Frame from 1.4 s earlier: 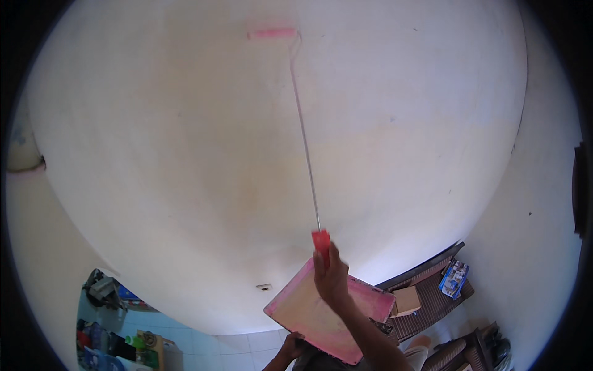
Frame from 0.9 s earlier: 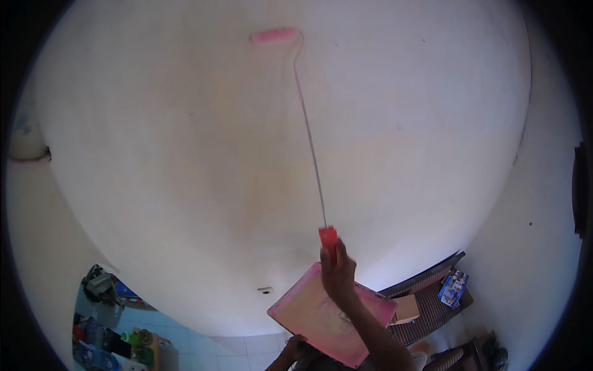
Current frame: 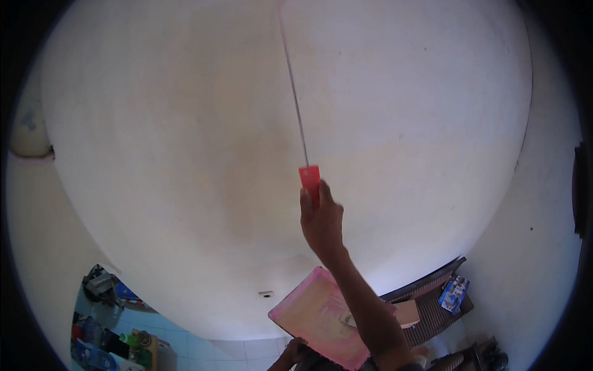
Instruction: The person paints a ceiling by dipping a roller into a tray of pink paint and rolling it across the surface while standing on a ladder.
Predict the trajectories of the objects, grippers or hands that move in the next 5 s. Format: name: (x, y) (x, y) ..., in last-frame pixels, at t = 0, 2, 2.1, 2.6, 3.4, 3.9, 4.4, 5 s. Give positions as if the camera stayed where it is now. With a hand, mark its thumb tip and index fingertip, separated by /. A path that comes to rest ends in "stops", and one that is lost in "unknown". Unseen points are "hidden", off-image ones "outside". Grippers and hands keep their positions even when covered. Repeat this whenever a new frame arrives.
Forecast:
long-handled pink paint roller: (296, 97) (348, 185) (343, 227) (346, 240) (336, 213) (331, 244) (322, 245) (299, 230)
right hand: (305, 192)/(314, 185) (353, 288)/(361, 277) (351, 319)/(358, 309) (354, 326)/(363, 315) (351, 313)/(359, 302) (347, 331)/(355, 320) (334, 332)/(344, 320) (320, 324)/(332, 312)

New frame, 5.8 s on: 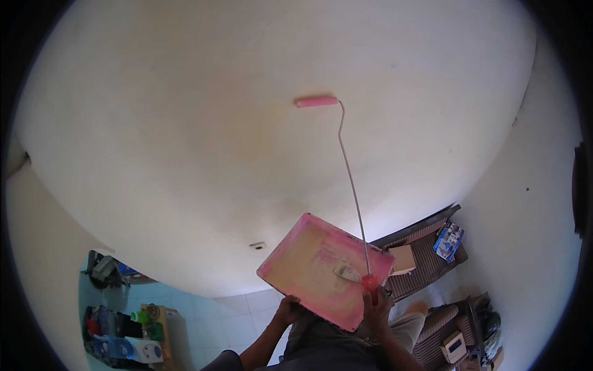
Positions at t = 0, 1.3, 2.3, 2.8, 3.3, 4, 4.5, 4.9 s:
long-handled pink paint roller: (355, 193) (379, 281) (387, 277) (384, 280) (407, 289) (394, 293) (417, 289) (428, 254)
left hand: (296, 299)/(305, 291) (297, 296)/(297, 298) (298, 298)/(300, 298) (296, 299)/(297, 299) (296, 298)/(297, 298) (298, 296)/(296, 300) (296, 299)/(302, 293) (294, 297)/(302, 290)
right hand: (365, 292)/(372, 287) (444, 317)/(447, 304) (457, 305)/(460, 293) (453, 307)/(456, 294) (476, 317)/(478, 304) (466, 318)/(467, 304) (500, 304)/(501, 289) (514, 230)/(511, 215)

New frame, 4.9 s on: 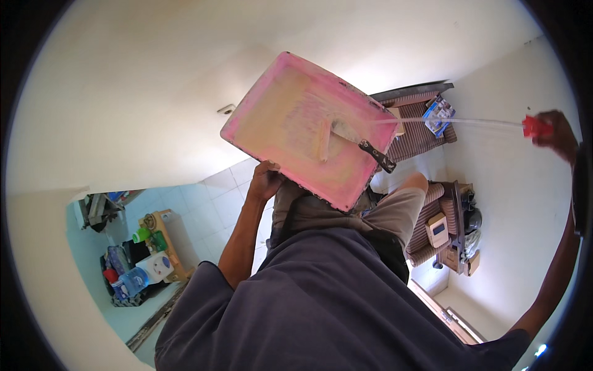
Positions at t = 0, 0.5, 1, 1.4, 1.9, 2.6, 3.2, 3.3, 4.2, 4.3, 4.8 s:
long-handled pink paint roller: (435, 120) (395, 118) (412, 55) outside outside outside outside (368, 2) outside outside hidden
pink paint tray: (309, 131) (306, 130) (308, 125) (306, 126) (305, 128) (297, 132) stops
left hand: (271, 166)/(279, 155) (271, 166)/(272, 165) (274, 167)/(273, 167) (271, 167)/(270, 166) (278, 174)/(285, 162) (268, 178)/(266, 173) (267, 180)/(274, 165) stops
right hand: (539, 141)/(538, 121) (485, 147)/(489, 137) (444, 189)/(449, 191) (447, 112)/(448, 108) (408, 107)/(415, 103) (400, 104)/(413, 86) (391, 117)/(402, 100) (389, 130)/(402, 112) (381, 116)/(395, 96) (381, 129)/(393, 109) (402, 19)/(421, 4)

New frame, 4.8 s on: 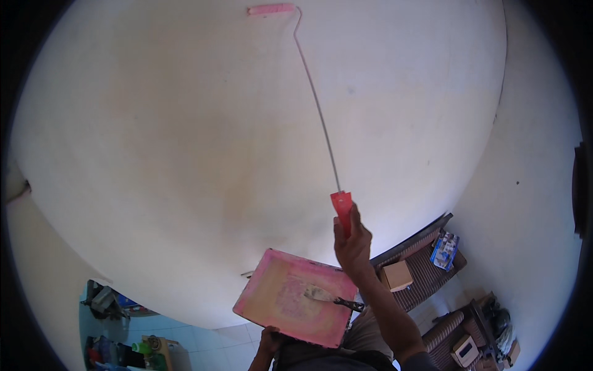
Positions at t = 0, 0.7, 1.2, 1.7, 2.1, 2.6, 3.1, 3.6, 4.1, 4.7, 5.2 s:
long-handled pink paint roller: (322, 114) (337, 144) (342, 157) (370, 161) (371, 142) (368, 96) (356, 164) (352, 182) (374, 185) (390, 94) (384, 42)
left hand: (275, 330)/(280, 323) (273, 329)/(280, 322) (271, 329)/(280, 320) (271, 329)/(279, 319) (269, 330)/(277, 320) (268, 326)/(277, 318) (267, 327)/(276, 318) (268, 329)/(276, 321) (267, 330)/(275, 320) (265, 327)/(273, 318) (267, 320)/(275, 311)
right hand: (338, 223)/(352, 204) (358, 246)/(369, 229) (365, 255)/(375, 240) (383, 254)/(397, 240) (389, 232)/(399, 217) (395, 192)/(406, 177) (375, 259)/(388, 245) (376, 273)/(385, 261) (389, 276)/(394, 267) (413, 190)/(418, 181) (414, 136)/(421, 126)

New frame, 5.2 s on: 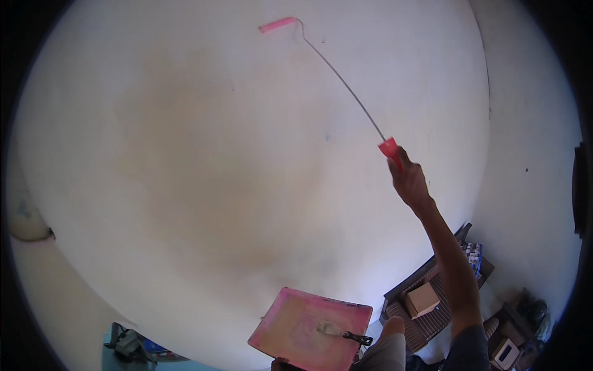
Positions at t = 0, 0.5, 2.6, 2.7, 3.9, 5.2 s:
long-handled pink paint roller: (345, 83) (329, 79) (380, 325) (380, 326) (383, 321) (380, 213)
right hand: (391, 166)/(397, 154) (371, 158)/(380, 149) (459, 327)/(460, 316) (460, 328)/(461, 316) (456, 321)/(458, 310) (412, 303)/(417, 297)

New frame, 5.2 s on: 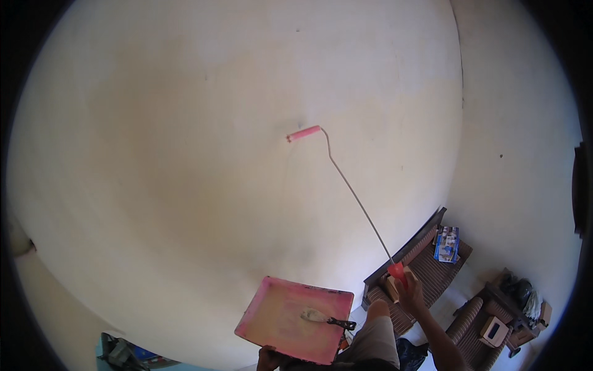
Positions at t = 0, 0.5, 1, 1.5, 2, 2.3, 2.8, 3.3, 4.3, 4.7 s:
long-handled pink paint roller: (356, 197) (334, 142) (339, 173) (316, 91) (316, 113) (302, 69) (309, 95) (292, 57) (335, 169) (345, 203)
right hand: (395, 284)/(400, 278) (374, 222)/(379, 219) (374, 250)/(380, 244) (356, 171)/(364, 165) (357, 197)/(364, 190) (338, 145)/(349, 142) (352, 183)/(358, 167) (330, 133)/(338, 119) (369, 253)/(375, 240) (381, 278)/(386, 265)

